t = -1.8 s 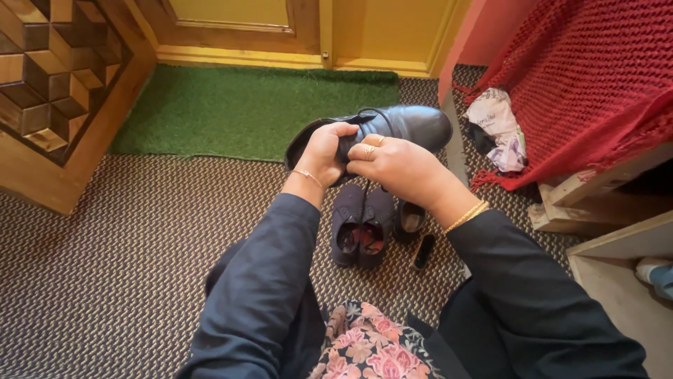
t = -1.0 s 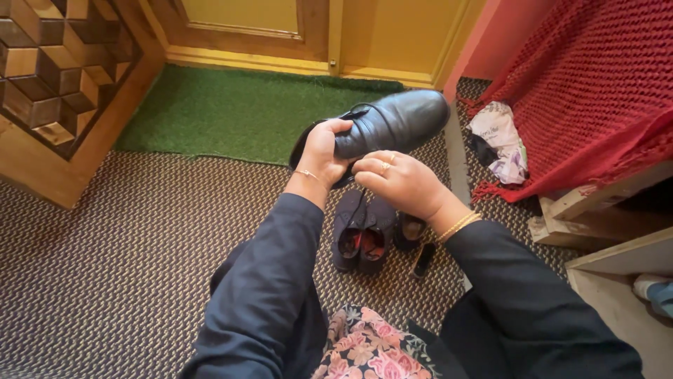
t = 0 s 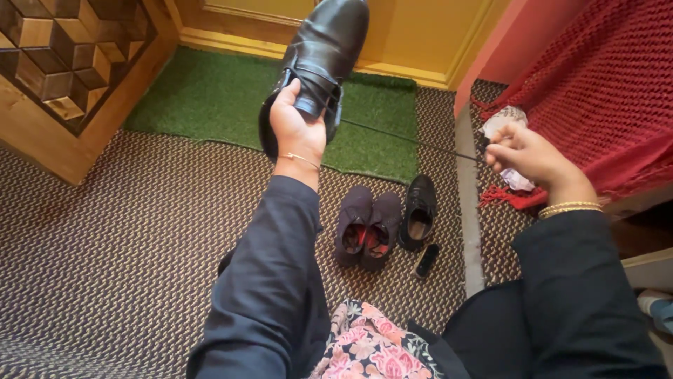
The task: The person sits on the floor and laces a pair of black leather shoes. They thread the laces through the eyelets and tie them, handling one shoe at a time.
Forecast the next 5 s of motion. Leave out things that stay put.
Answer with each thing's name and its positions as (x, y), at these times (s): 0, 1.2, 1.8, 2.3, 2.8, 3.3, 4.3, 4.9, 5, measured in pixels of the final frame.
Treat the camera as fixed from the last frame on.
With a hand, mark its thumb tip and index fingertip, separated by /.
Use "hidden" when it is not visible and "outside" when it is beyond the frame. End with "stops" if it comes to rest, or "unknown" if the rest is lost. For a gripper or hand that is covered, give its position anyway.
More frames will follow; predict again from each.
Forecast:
black leather shoe: (319, 68) (383, 92) (358, 92) (360, 95) (369, 104) (377, 107) (379, 112) (386, 121) (387, 119)
black shoelace: (394, 137) (391, 147) (404, 123) (456, 126) (384, 165) (392, 130) (388, 118) (403, 110) (403, 109)
left hand: (292, 82)/(301, 73) (351, 103)/(367, 93) (337, 97)/(347, 85) (346, 101)/(354, 93) (370, 113)/(378, 108) (380, 119)/(386, 111) (376, 117)/(388, 114) (399, 128)/(404, 120) (399, 128)/(405, 120)
right hand: (494, 149)/(495, 146) (400, 151)/(393, 155) (490, 107)/(485, 122) (653, 109)/(641, 115) (444, 113)/(436, 98) (394, 134)/(398, 123) (390, 131)/(397, 125) (403, 120)/(423, 107) (404, 119)/(423, 107)

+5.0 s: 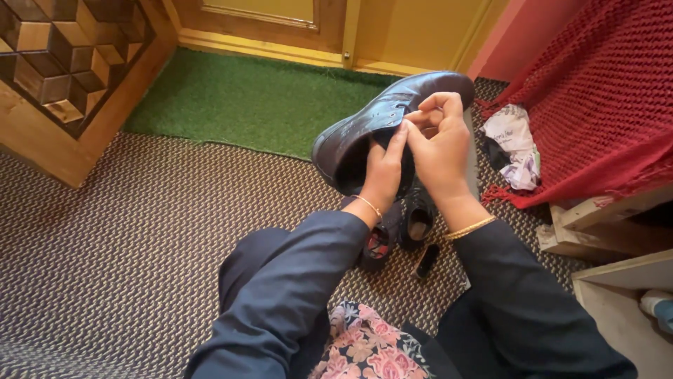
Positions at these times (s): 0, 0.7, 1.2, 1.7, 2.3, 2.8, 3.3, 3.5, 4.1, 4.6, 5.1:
black leather shoe: (389, 119) (387, 120) (391, 124) (398, 133) (360, 98) (367, 100) (357, 92) (366, 94) (373, 107) (365, 103) (362, 114)
black shoelace: (405, 109) (400, 111) (403, 127) (424, 112) (432, 94) (381, 125) (386, 140) (394, 148) (406, 123) (401, 123) (428, 61)
left hand: (401, 128)/(406, 120) (406, 132)/(409, 117) (422, 148)/(420, 136) (431, 158)/(415, 134) (366, 119)/(359, 116) (356, 103)/(364, 94) (346, 111)/(350, 96) (354, 113)/(359, 99) (370, 117)/(379, 109) (345, 102)/(357, 93) (333, 100)/(352, 93)
right hand: (406, 120)/(426, 108) (411, 118)/(416, 105) (397, 132)/(401, 124) (441, 93)/(443, 97) (600, 75)/(590, 80) (460, 122)/(471, 108) (397, 159)/(390, 166) (403, 142)/(400, 147) (419, 129)/(419, 134) (441, 147)/(436, 161) (526, 96)/(510, 103)

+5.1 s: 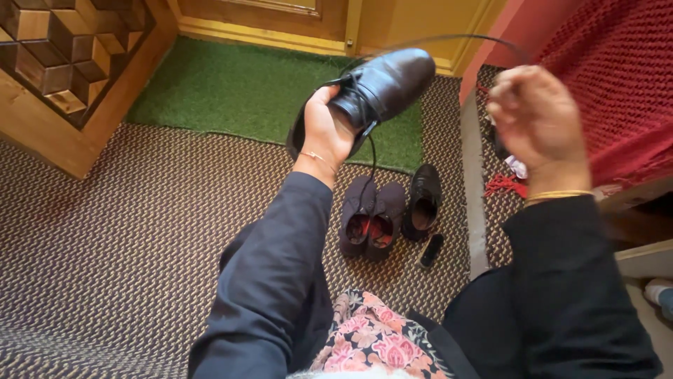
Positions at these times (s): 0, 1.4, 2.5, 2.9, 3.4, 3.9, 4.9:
black leather shoe: (364, 99) (375, 81) (395, 100) (394, 103) (394, 108) (392, 108) (389, 106)
black shoelace: (431, 40) (391, 134) (419, 96) (415, 110) (414, 114) (430, 124) (429, 126)
left hand: (334, 85)/(354, 77) (325, 77)/(343, 71) (368, 93)/(384, 85) (373, 96)/(389, 92) (378, 100)/(394, 101) (389, 112)/(396, 115) (389, 117)/(390, 119)
right hand: (532, 75)/(516, 82) (439, 187)/(436, 182) (397, 128)/(398, 121) (388, 148)/(393, 138) (391, 150)/(395, 137) (390, 164)/(397, 149) (386, 160)/(394, 148)

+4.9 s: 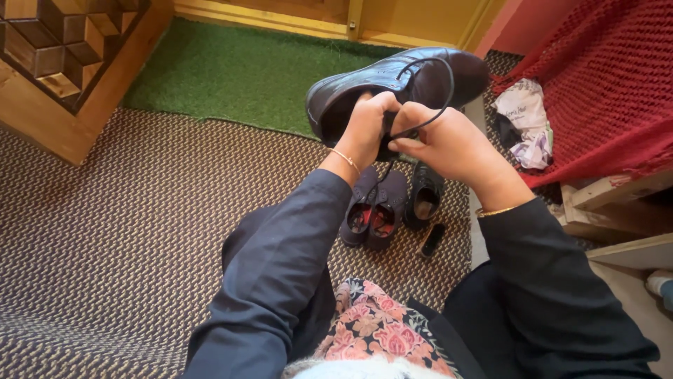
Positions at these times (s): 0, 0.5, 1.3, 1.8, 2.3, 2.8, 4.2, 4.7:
black leather shoe: (393, 91) (376, 82) (378, 85) (361, 87) (344, 69) (373, 63) (363, 75) (367, 73)
black shoelace: (436, 112) (392, 99) (388, 100) (376, 100) (368, 117) (378, 115) (453, 127) (399, 97)
left hand: (394, 102)/(395, 105) (379, 92)/(376, 91) (379, 95)/(380, 97) (353, 86)/(357, 81) (336, 78)/(342, 65) (354, 84)/(359, 68) (388, 102)/(389, 100) (398, 102)/(400, 105)
right hand: (390, 147)/(399, 134) (394, 142)/(400, 128) (390, 146)/(393, 134) (384, 147)/(391, 131) (416, 195)/(412, 188) (387, 141)/(385, 132) (556, 15)/(538, 32) (406, 95)/(402, 93)

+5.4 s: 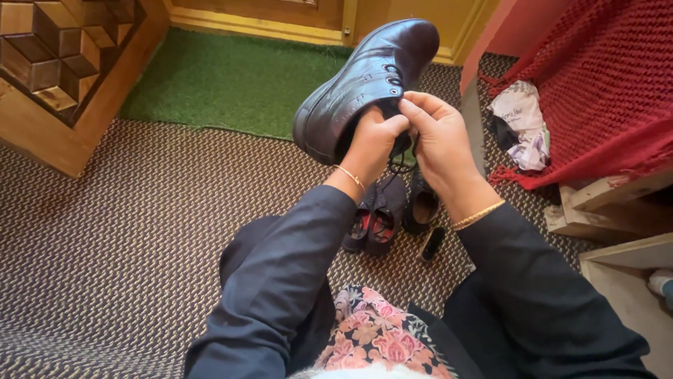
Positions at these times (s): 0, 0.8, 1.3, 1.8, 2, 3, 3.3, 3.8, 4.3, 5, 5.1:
black leather shoe: (366, 86) (373, 88) (368, 88) (367, 92) (367, 92) (377, 79) (378, 125) (378, 196) (390, 192) (381, 197) (381, 197)
black shoelace: (401, 116) (407, 110) (403, 98) (403, 92) (419, 85) (383, 99) (402, 131) (392, 181) (392, 186) (391, 204) (390, 204)
left hand: (408, 119)/(412, 112) (416, 122)/(417, 103) (412, 122)/(415, 102) (416, 123)/(416, 107) (408, 122)/(407, 116) (353, 90)/(367, 78) (360, 126)/(369, 117) (358, 196)/(377, 191) (375, 193)/(374, 193) (356, 188)/(361, 195) (354, 189)/(360, 197)
right hand: (409, 105)/(404, 97) (405, 111)/(399, 103) (414, 99)/(417, 82) (410, 95)/(410, 92) (478, 56)/(471, 59) (381, 145)/(383, 136) (423, 134)/(430, 150) (404, 176)/(410, 177) (404, 175)/(411, 178) (439, 207)/(443, 201) (443, 210)/(448, 208)

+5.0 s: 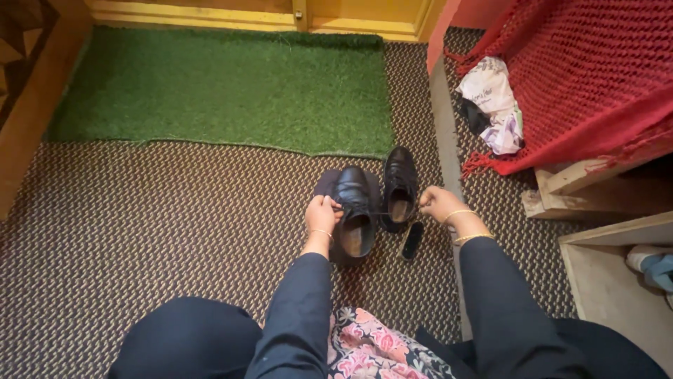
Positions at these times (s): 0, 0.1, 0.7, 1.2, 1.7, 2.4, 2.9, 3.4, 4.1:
black shoelace: (368, 211) (367, 210) (377, 186) (371, 177) (373, 179) (372, 190) (366, 205) (362, 208) (373, 190)
left hand: (327, 197)/(335, 204) (326, 197)/(334, 205) (378, 190)/(383, 193) (372, 180)/(373, 176) (362, 169)/(362, 161) (370, 193)/(370, 193) (330, 182)/(325, 187) (323, 197)/(321, 202) (366, 170)/(371, 172)
right hand: (420, 208)/(423, 202) (424, 211)/(429, 207) (383, 175)/(387, 167) (365, 193)/(365, 186) (377, 187)/(375, 188) (378, 187)/(385, 187) (404, 194)/(403, 211) (403, 180)/(388, 190) (368, 198)/(363, 198)

